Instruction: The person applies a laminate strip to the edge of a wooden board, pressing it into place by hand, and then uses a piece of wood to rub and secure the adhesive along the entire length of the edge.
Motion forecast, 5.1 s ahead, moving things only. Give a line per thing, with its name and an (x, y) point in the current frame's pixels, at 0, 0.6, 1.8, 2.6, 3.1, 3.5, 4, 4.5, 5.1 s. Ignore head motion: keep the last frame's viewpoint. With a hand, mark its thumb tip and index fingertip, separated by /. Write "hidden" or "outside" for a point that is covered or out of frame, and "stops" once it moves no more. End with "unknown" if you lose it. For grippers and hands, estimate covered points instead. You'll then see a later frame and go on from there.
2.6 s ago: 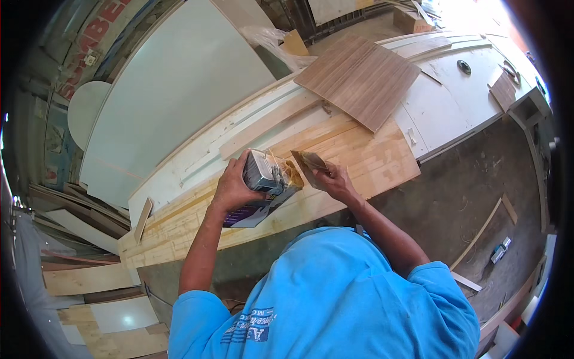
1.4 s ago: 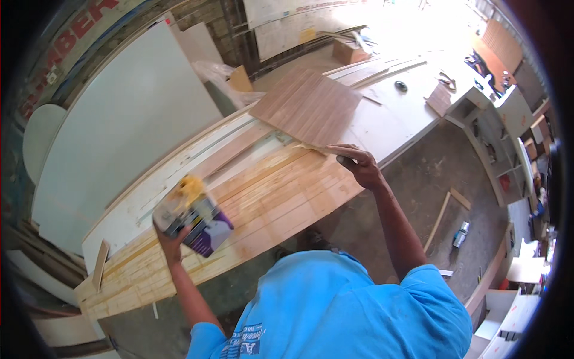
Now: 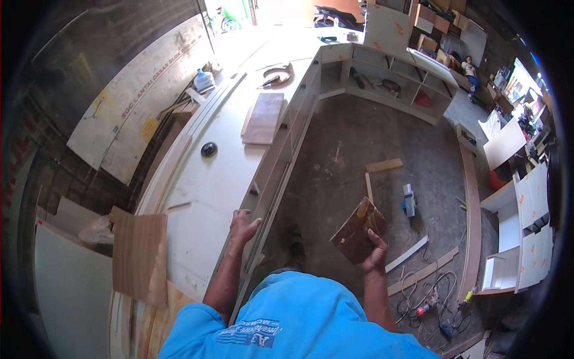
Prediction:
glue-stained laminate spreader: (358, 232) (355, 140) (267, 77) (256, 109) (257, 104) (257, 108) (259, 104) (258, 98) (259, 103)
wood-grain board with white back: (264, 118) (264, 118) (256, 107) (255, 101) stops
left hand: (257, 221)/(246, 215) (286, 152)/(271, 131) (260, 133)/(252, 134) (253, 129)/(248, 125) stops
right hand: (371, 233)/(367, 220) (364, 135)/(360, 133) (275, 76)/(265, 74) (267, 109)/(253, 108) (269, 107)/(254, 104) (269, 109)/(254, 108) (270, 107)/(256, 105) (269, 100)/(255, 101) (270, 102)/(256, 102)

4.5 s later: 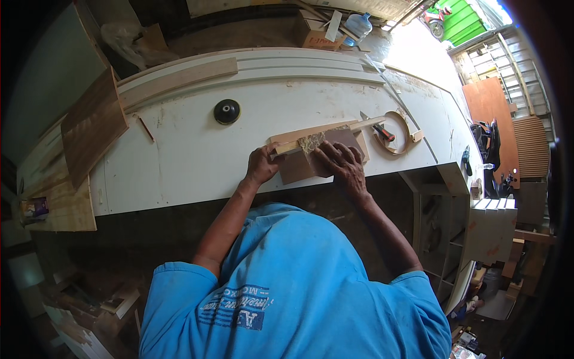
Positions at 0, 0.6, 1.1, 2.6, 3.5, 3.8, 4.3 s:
glue-stained laminate spreader: (326, 149) (314, 158) (313, 166) (371, 141) (363, 139) (383, 141) (383, 130)
right hand: (331, 167)/(318, 149) (325, 174)/(313, 155) (319, 184)/(310, 162) (376, 154)/(365, 139) (367, 154)/(357, 138) (387, 157)/(377, 141) (389, 145)/(378, 130)

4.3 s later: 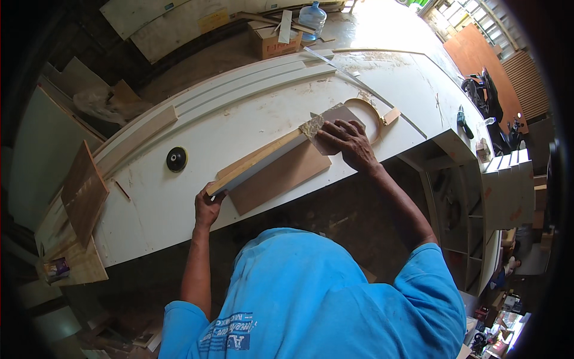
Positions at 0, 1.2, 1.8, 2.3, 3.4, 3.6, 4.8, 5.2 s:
glue-stained laminate spreader: (328, 128) (325, 133) (322, 134) (332, 135) (380, 230) (377, 234) (340, 159) (307, 185)
wood-grain board with white back: (267, 159) (267, 157) (267, 157) (268, 156) (282, 119) (256, 153) (286, 151) (284, 155)
left hand: (227, 191)/(222, 184) (228, 190)/(222, 184) (228, 190)/(222, 184) (228, 190)/(222, 184) (302, 125)/(302, 117) (299, 125)/(296, 123) (254, 155)/(252, 135) (262, 174)/(250, 163)
right hand: (343, 142)/(320, 131) (339, 144)/(320, 134) (334, 148)/(314, 137) (344, 145)/(323, 136) (377, 240)/(378, 234) (375, 243)/(376, 237) (344, 184)/(348, 161) (309, 213)/(313, 184)

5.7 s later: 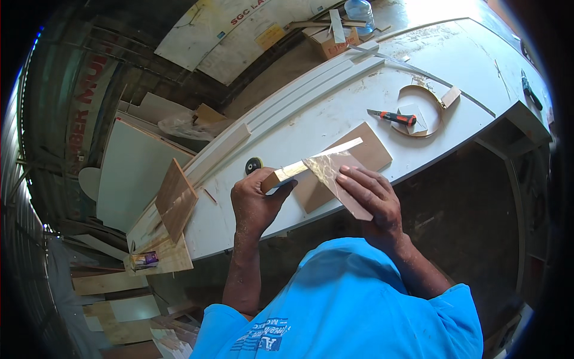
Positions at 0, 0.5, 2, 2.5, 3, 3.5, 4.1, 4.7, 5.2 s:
glue-stained laminate spreader: (341, 181) (316, 192) (351, 156) (363, 149) (372, 136) (369, 137) (346, 156) (307, 183) (332, 185)
wood-grain board with white back: (310, 165) (311, 164) (302, 163) (296, 165) (292, 168) (289, 171) (297, 173) (298, 164) (299, 168)
left hand: (292, 184)/(282, 175) (289, 187)/(280, 178) (277, 181)/(267, 177) (265, 186)/(256, 183) (256, 195)/(249, 190) (256, 198)/(249, 193) (270, 194)/(261, 190) (281, 185)/(270, 180) (287, 184)/(275, 179)
right hand: (345, 205)/(338, 180) (330, 218)/(315, 195) (360, 173)/(346, 159) (374, 164)/(358, 150) (378, 150)/(366, 135) (374, 152)/(362, 135) (356, 172)/(342, 154) (329, 198)/(310, 177) (351, 199)/(340, 173)

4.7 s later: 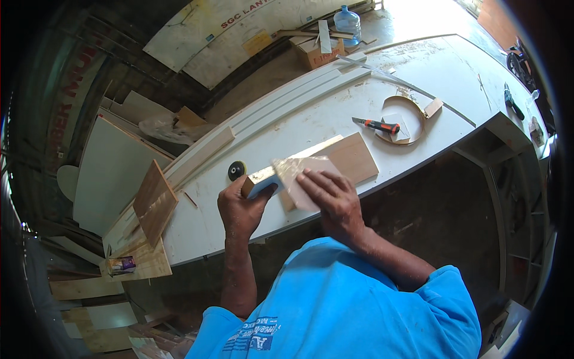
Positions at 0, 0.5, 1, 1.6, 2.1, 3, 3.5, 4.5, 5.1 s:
glue-stained laminate spreader: (305, 180) (338, 175) (300, 211) (300, 218) (433, 153) (409, 139) stops
wood-grain board with white back: (289, 165) (290, 169) (301, 164) (304, 164) (292, 170) (296, 173) (299, 163) (298, 178) (293, 178)
left hand: (272, 185)/(261, 180) (278, 185)/(266, 180) (281, 187)/(272, 180) (289, 186)/(275, 182) (261, 192)/(253, 185) (276, 198)/(265, 191) (284, 188)/(269, 184) (268, 207)/(260, 200) (259, 210)/(251, 205)
right hand: (320, 198)/(303, 177) (346, 197)/(336, 172) (324, 231)/(299, 209) (324, 238)/(304, 216) (447, 159)/(442, 146) (364, 148)/(368, 126) (294, 202)/(274, 179) (345, 183)/(335, 153) (353, 156)/(345, 132)

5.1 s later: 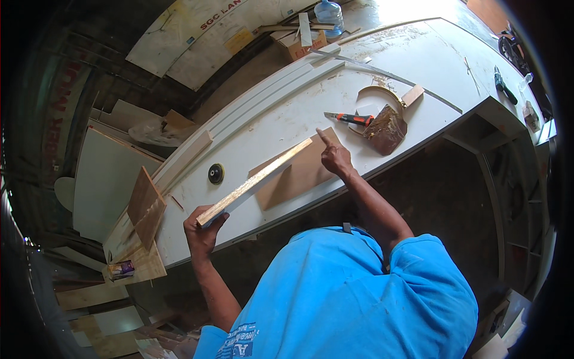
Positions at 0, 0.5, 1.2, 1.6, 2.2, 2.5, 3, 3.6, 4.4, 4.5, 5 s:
wood-grain board with white back: (257, 182) (255, 184) (257, 181) (259, 183) (255, 181) (256, 174) (260, 179) (254, 183) (258, 148) (266, 145) (277, 126)
left hand: (226, 215)/(219, 210) (225, 216)/(218, 211) (232, 210)/(224, 204) (233, 214)/(226, 207) (235, 207)/(225, 200) (236, 202)/(226, 198) (235, 209)/(225, 202) (228, 214)/(220, 210) (270, 196)/(273, 175) (282, 206)/(278, 181) (258, 260)/(246, 256)
right hand: (326, 152)/(315, 129) (324, 150)/(312, 125) (274, 205)/(252, 174) (318, 162)/(301, 136) (277, 201)/(257, 166) (245, 236)/(206, 209) (279, 199)/(250, 170) (321, 161)/(324, 133) (279, 151)/(292, 129) (284, 150)/(296, 127) (298, 132)/(293, 121)

